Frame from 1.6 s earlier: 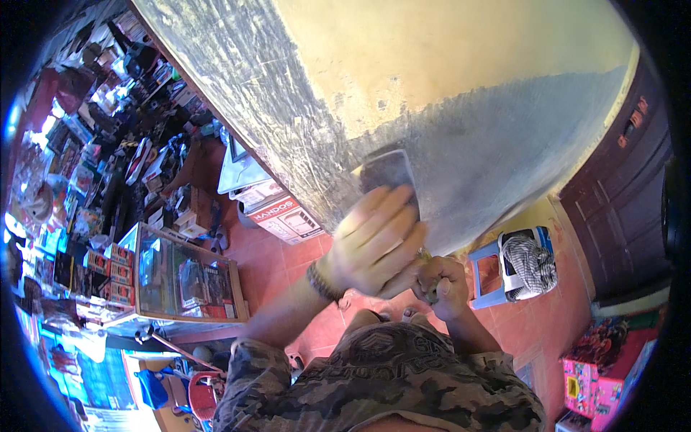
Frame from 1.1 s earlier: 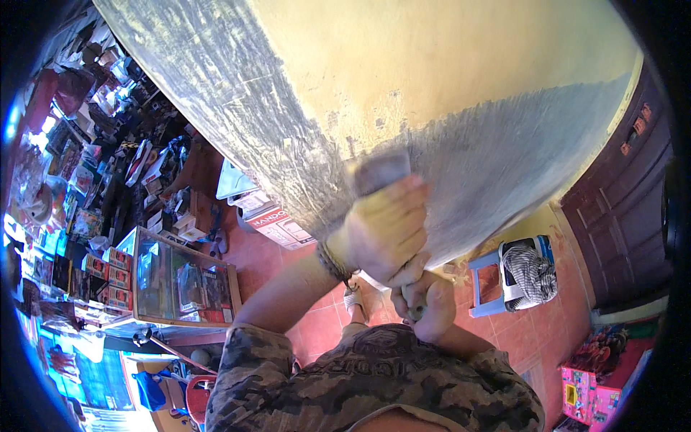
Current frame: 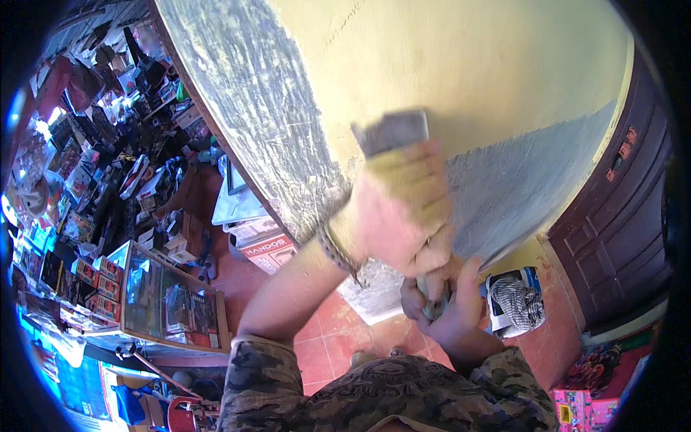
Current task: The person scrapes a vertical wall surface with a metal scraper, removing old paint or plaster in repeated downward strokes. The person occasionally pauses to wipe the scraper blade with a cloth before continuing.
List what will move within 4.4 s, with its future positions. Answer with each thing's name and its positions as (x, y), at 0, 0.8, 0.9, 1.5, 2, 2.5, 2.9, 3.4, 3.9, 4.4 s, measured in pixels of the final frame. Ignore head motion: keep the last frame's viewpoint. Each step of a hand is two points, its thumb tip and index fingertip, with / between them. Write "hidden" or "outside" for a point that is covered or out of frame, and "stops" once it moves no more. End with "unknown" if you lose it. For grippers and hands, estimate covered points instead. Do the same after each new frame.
metal paint scraper: (410, 205) (429, 228) (433, 225) (442, 171) (436, 195) (455, 110) (463, 88) (451, 126) (460, 52) (422, 214)
left hand: (435, 244)/(421, 223) (449, 246)/(434, 221) (459, 235)/(439, 211) (464, 205)/(444, 176) (473, 207)/(449, 178) (483, 147)/(453, 128) (505, 110)/(464, 96) (485, 94)/(457, 82) (492, 65)/(460, 57) (430, 247)/(413, 226)
right hand: (470, 263)/(438, 305) (490, 254)/(450, 296) (502, 245)/(457, 289) (515, 211)/(469, 274) (518, 201)/(470, 263) (542, 178)/(490, 239) (569, 141)/(506, 213) (568, 107)/(510, 198) (584, 96)/(523, 177) (461, 273)/(434, 304)

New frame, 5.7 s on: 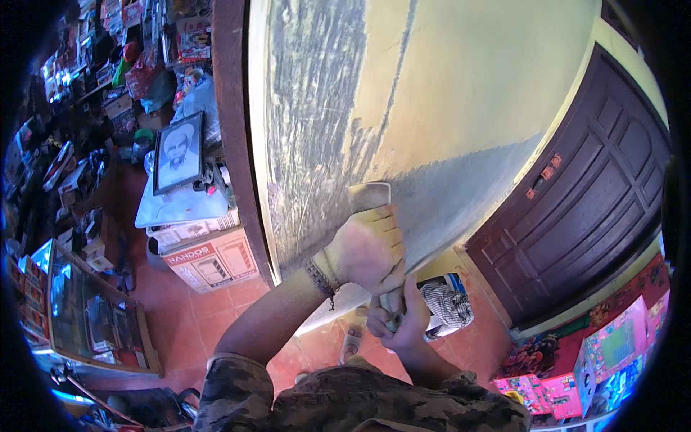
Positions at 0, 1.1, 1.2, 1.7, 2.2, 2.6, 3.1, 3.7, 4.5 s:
metal paint scraper: (380, 251) (411, 222) (416, 206) (376, 245) (403, 209) (391, 219) (374, 245) (363, 224) (386, 223)
left hand: (407, 258)/(393, 242) (435, 244)/(416, 225) (444, 230)/(419, 213) (408, 267)/(393, 244) (416, 245)/(402, 225) (409, 247)/(388, 226) (400, 257)/(386, 232) (374, 258)/(360, 240) (412, 238)/(405, 219)
right hand: (430, 260)/(403, 292) (458, 247)/(424, 279) (470, 243)/(428, 282) (427, 261)/(395, 297) (452, 261)/(415, 300) (436, 259)/(405, 297) (430, 255)/(399, 301) (399, 275)/(385, 312) (449, 238)/(416, 295)

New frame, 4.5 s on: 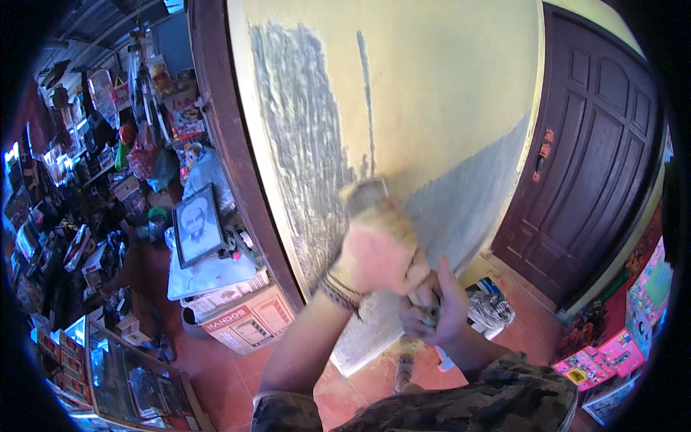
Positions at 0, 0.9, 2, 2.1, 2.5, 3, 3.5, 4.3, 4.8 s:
metal paint scraper: (394, 246) (413, 214) (404, 204) (407, 216) (405, 219) (408, 207) (399, 206) (405, 225) (396, 208)
left hand: (419, 253)/(409, 239) (420, 231)/(409, 225) (430, 232)/(414, 220) (429, 234)/(415, 223) (423, 234)/(410, 219) (431, 226)/(415, 212) (422, 230)/(408, 217) (420, 224)/(409, 214) (417, 225)/(402, 210)
right hand: (451, 244)/(435, 299) (476, 230)/(451, 278) (459, 234)/(444, 283) (458, 235)/(442, 286) (453, 231)/(439, 281) (455, 229)/(439, 277) (446, 236)/(432, 279) (445, 229)/(432, 279) (449, 215)/(428, 274)

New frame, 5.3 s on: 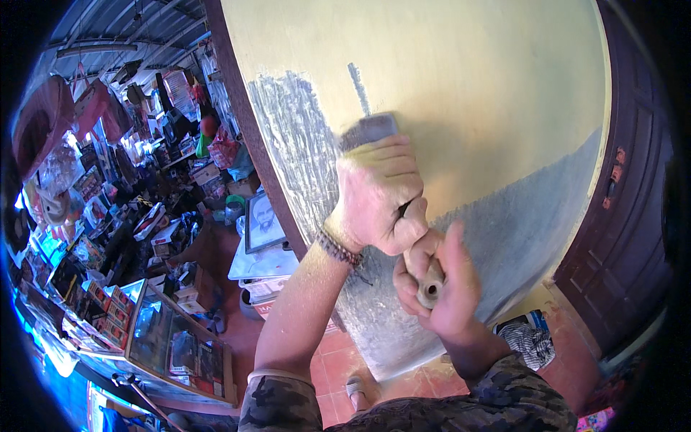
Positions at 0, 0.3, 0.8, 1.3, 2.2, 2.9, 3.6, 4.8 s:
metal paint scraper: (398, 203) (400, 208) (419, 369) (413, 386) (400, 308) (407, 272) (395, 258) (380, 230)
left hand: (421, 228)/(403, 214) (422, 221)/(403, 215) (423, 358)/(420, 353) (410, 377)/(425, 387) (403, 331)/(403, 327) (404, 290)/(403, 287) (392, 279)/(386, 270) (367, 240)/(371, 239)
right hand: (453, 241)/(426, 292) (455, 236)/(424, 281) (425, 363)/(427, 376) (419, 378)/(412, 388) (403, 317)/(383, 307) (398, 272)/(386, 256) (375, 259)/(366, 235) (344, 216)/(342, 195)

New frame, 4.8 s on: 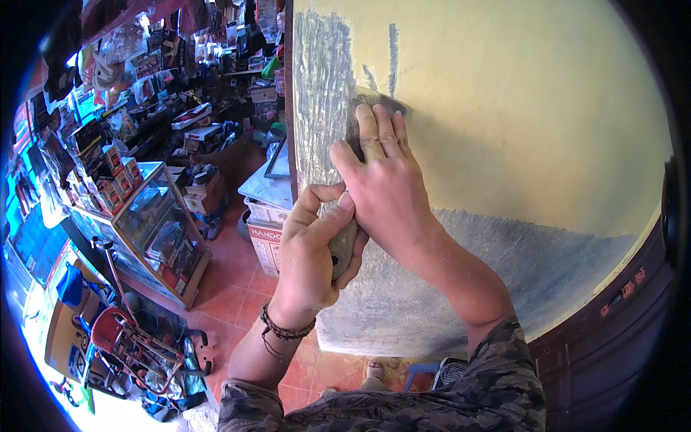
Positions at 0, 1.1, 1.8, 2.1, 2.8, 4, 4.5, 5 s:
metal paint scraper: (360, 179) (373, 119) (369, 145) (367, 138) (368, 138) (354, 149) (349, 138) (342, 115)
left hand: (338, 177)/(345, 180) (361, 133)/(368, 142) (354, 133)/(364, 145) (353, 127)/(360, 140) (351, 134)/(363, 151) (330, 141)/(340, 152) (318, 125)/(327, 136) (325, 123)/(331, 132)
right hand: (336, 153)/(343, 135) (353, 107)/(358, 88) (350, 110)/(348, 90) (346, 106)/(343, 87) (350, 107)/(346, 92) (332, 117)/(331, 101) (328, 108)/(325, 90) (327, 98)/(326, 81)

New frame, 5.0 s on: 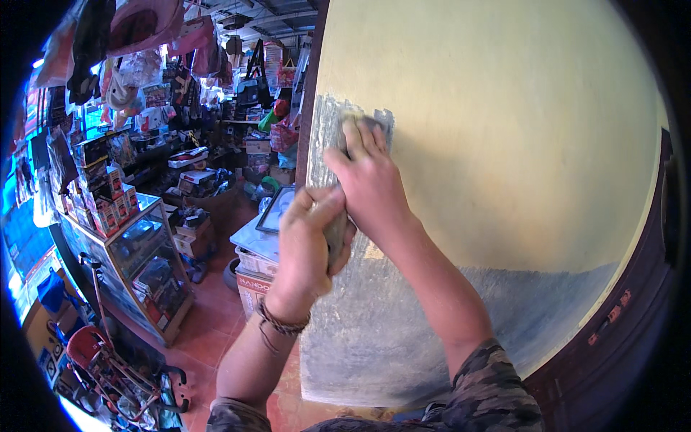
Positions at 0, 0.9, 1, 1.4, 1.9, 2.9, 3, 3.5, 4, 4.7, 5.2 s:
metal paint scraper: (348, 187) (361, 199) (355, 183) (358, 200) (349, 251) (343, 252) (344, 265) (342, 220) (351, 235) (344, 217) (354, 244)
left hand: (336, 193)/(339, 199) (346, 193)/(355, 202) (344, 183)/(353, 192) (349, 204)/(357, 216) (340, 261)/(342, 264) (331, 269)/(333, 271) (330, 259)/(333, 262) (331, 234)/(334, 237) (342, 236)/(343, 240) (335, 217)/(338, 224) (350, 264)/(350, 267)
right hand: (335, 171)/(336, 157) (349, 165)/(346, 152) (348, 167)/(343, 151) (344, 183)/(346, 165) (337, 231)/(335, 217) (331, 247)/(332, 230) (331, 235)/(329, 222) (330, 206)/(333, 186) (341, 203)/(337, 190) (343, 185)/(334, 156) (350, 234)/(346, 203)

